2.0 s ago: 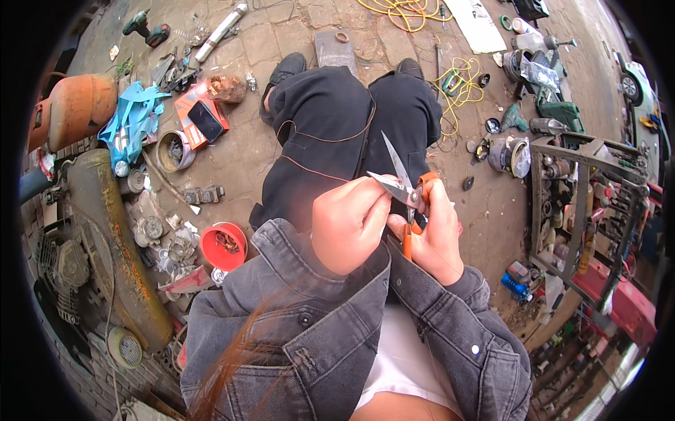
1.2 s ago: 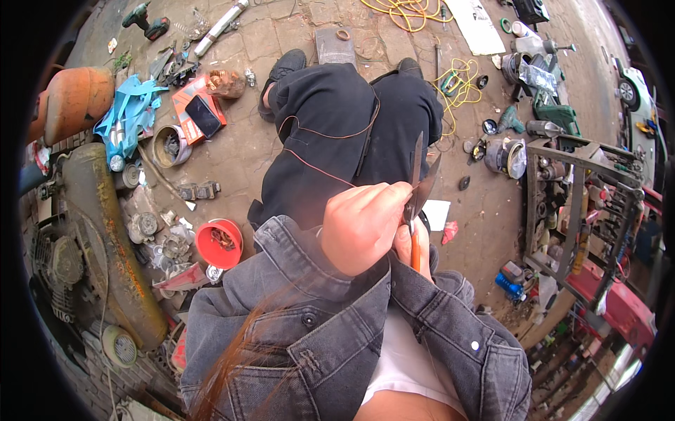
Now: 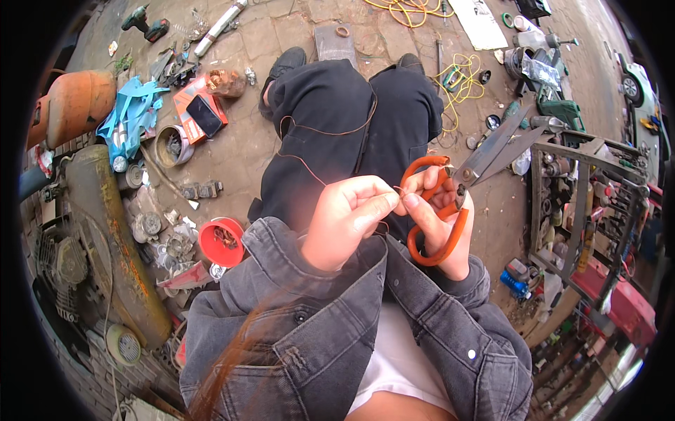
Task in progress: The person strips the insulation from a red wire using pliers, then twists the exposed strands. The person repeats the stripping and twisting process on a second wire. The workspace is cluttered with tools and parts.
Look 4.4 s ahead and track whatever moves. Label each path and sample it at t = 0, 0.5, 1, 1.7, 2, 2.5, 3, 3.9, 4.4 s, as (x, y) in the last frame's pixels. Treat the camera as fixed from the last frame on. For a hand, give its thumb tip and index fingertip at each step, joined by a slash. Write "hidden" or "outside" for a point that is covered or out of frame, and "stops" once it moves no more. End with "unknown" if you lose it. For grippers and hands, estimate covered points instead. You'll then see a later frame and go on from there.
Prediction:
orange-handled scissors: (460, 181) (468, 181) (493, 190) (421, 190) (427, 192) (436, 193) (451, 195) stops
thin red wire: (321, 182) (314, 194) (315, 194) (318, 191) (324, 192) (331, 196) (325, 194) (330, 191) (334, 194)
left hand: (392, 200)/(399, 207) (398, 204)/(402, 209) (395, 198)/(403, 201) (390, 197)/(393, 193) (397, 201)/(393, 197) (404, 202)/(398, 198) (397, 196)/(395, 193) (395, 198)/(396, 192) (396, 208)/(406, 194)
right hand: (408, 200)/(425, 185) (411, 200)/(430, 185) (432, 188)/(460, 180) (402, 194)/(426, 184) (408, 187)/(432, 187) (414, 190)/(438, 190) (419, 187)/(440, 188) (414, 192)/(447, 191) (419, 194)/(442, 187)

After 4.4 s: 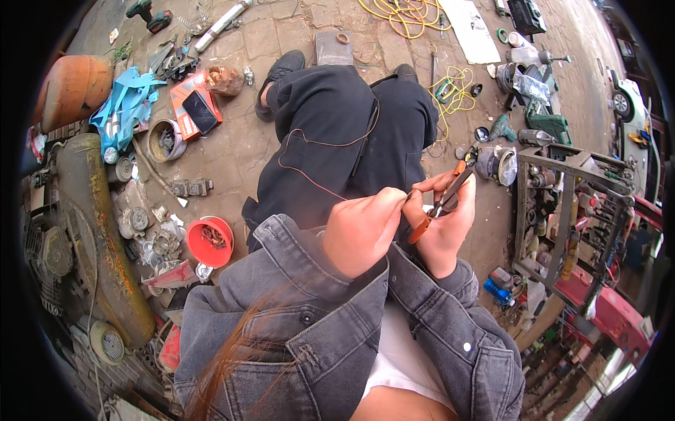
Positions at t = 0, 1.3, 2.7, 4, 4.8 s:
orange-handled scissors: (442, 202) (492, 187) (524, 193) (464, 193) (408, 202)
thin red wire: (333, 194) (319, 183) (367, 178) (383, 135) (416, 184)
left hand: (394, 209)/(404, 196) (388, 191)/(394, 191) (362, 183)/(359, 177) (376, 142)/(390, 146) (392, 196)/(405, 186)
right hand: (414, 197)/(437, 191) (466, 166)/(483, 173) (510, 174)/(512, 173) (437, 210)/(449, 178) (379, 228)/(411, 192)

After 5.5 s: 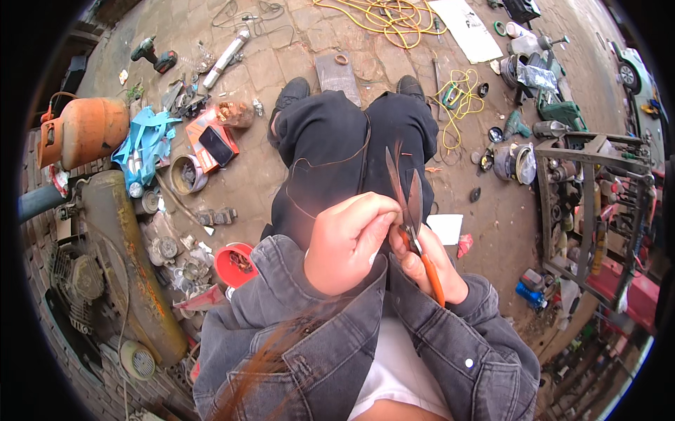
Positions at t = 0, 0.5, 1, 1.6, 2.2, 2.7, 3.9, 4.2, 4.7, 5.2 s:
orange-handled scissors: (411, 234) (446, 205) (444, 205) (448, 205) (486, 191) (462, 201) (453, 199) (457, 201) (462, 207) (467, 198)
thin red wire: (401, 216) (390, 194) (395, 198) (405, 208) (399, 208) (407, 212) (401, 214) (405, 217) (411, 218) (411, 209)
left hand: (386, 216)/(395, 214) (381, 204)/(391, 211) (392, 211)/(398, 216) (397, 217)/(401, 225) (387, 218)/(397, 225) (393, 227)/(401, 224) (394, 219)/(401, 229) (397, 221)/(405, 236) (401, 219)/(406, 234) (400, 214)/(406, 228)
right hand: (392, 266)/(389, 234) (409, 223)/(421, 209) (397, 211)/(423, 198) (424, 193)/(439, 196) (455, 190)/(470, 187) (420, 211)/(438, 202) (408, 216)/(425, 201) (412, 219)/(432, 207) (415, 217)/(438, 209) (421, 212)/(443, 197)

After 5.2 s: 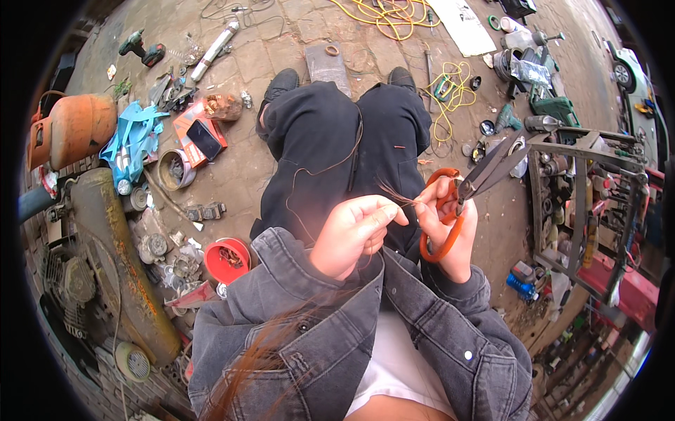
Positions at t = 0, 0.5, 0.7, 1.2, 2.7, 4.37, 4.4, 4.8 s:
orange-handled scissors: (462, 193) (457, 198) (456, 196) (464, 193) (433, 209) (354, 198) stops
thin red wire: (405, 203) (404, 206) (404, 205) (407, 207) (351, 224) (403, 207) (401, 208) (395, 187)
left hand: (393, 208)/(400, 222) (394, 213)/(402, 224) (397, 214)/(403, 225) (399, 223)/(405, 231) (338, 165)/(352, 168) (378, 208)/(387, 190) (379, 208)/(388, 187) (378, 209)/(382, 165)
right hand: (415, 206)/(438, 191) (413, 205)/(435, 194) (414, 198)/(434, 192) (427, 186)/(448, 185) (400, 217)/(415, 204) (419, 202)/(410, 191) (414, 206)/(404, 191) (404, 195)/(395, 177)

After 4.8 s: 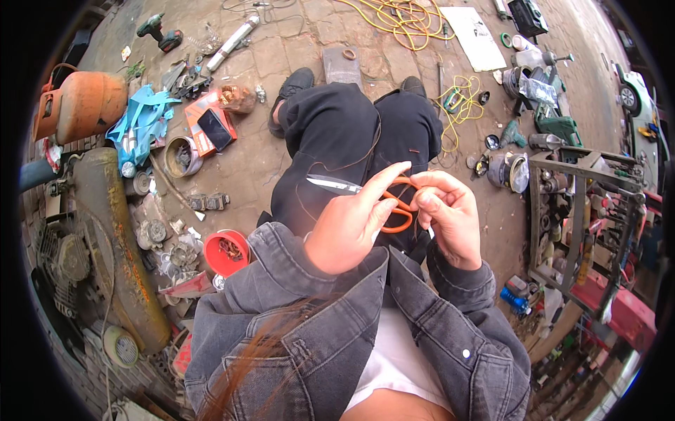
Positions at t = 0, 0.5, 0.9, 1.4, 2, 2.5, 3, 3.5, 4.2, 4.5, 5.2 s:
thin red wire: (409, 187) (413, 193) (422, 195) (422, 192) (431, 188) (425, 193) (430, 192) (425, 197) (432, 193) (430, 200) (422, 205)
left hand: (392, 207)/(399, 165) (396, 214)/(401, 173) (400, 214)/(411, 199) (418, 200)/(425, 198) (419, 204)/(427, 182) (408, 191)/(413, 200) (412, 209)/(419, 167) (413, 192)/(409, 181) (410, 205)/(427, 181) (415, 207)/(424, 202) (415, 199)/(416, 215)
right hand: (418, 195)/(409, 178) (427, 185)/(421, 184) (437, 182)/(431, 177) (428, 191)/(427, 189) (450, 182)/(441, 183) (443, 195)/(442, 198) (461, 186)/(454, 186) (456, 191)/(450, 190) (464, 190)/(454, 186) (461, 188)/(453, 189) (448, 209)/(451, 208)

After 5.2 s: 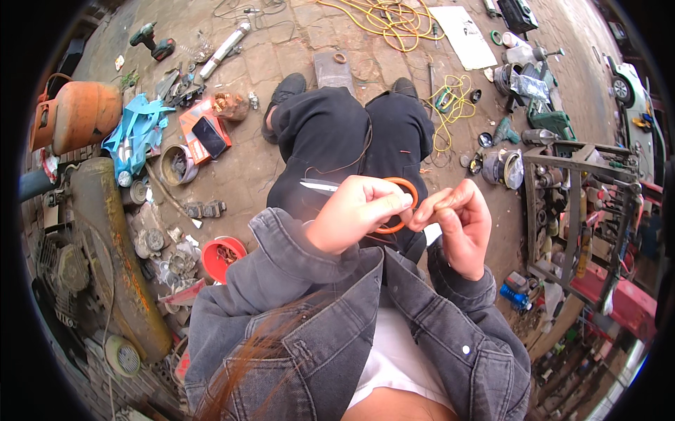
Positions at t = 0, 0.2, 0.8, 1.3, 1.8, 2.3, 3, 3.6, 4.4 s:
thin red wire: (415, 204) (419, 204) (424, 195) (420, 200) (415, 194) (409, 209) (405, 198) (416, 214) (410, 220)
left hand: (407, 198)/(409, 214) (407, 197)/(412, 201) (409, 198)/(416, 189) (409, 200)/(414, 197) (393, 194)/(395, 183) (390, 216)/(401, 201) (390, 197)/(386, 207) (385, 223)/(397, 208) (375, 220)/(389, 210)
right hand: (441, 206)/(444, 205) (441, 207)/(445, 207) (458, 186)/(456, 190) (447, 198)/(451, 198) (495, 170)/(467, 176) (432, 209)/(421, 245) (439, 186)/(439, 177) (440, 179)/(427, 223) (430, 197)/(419, 240)

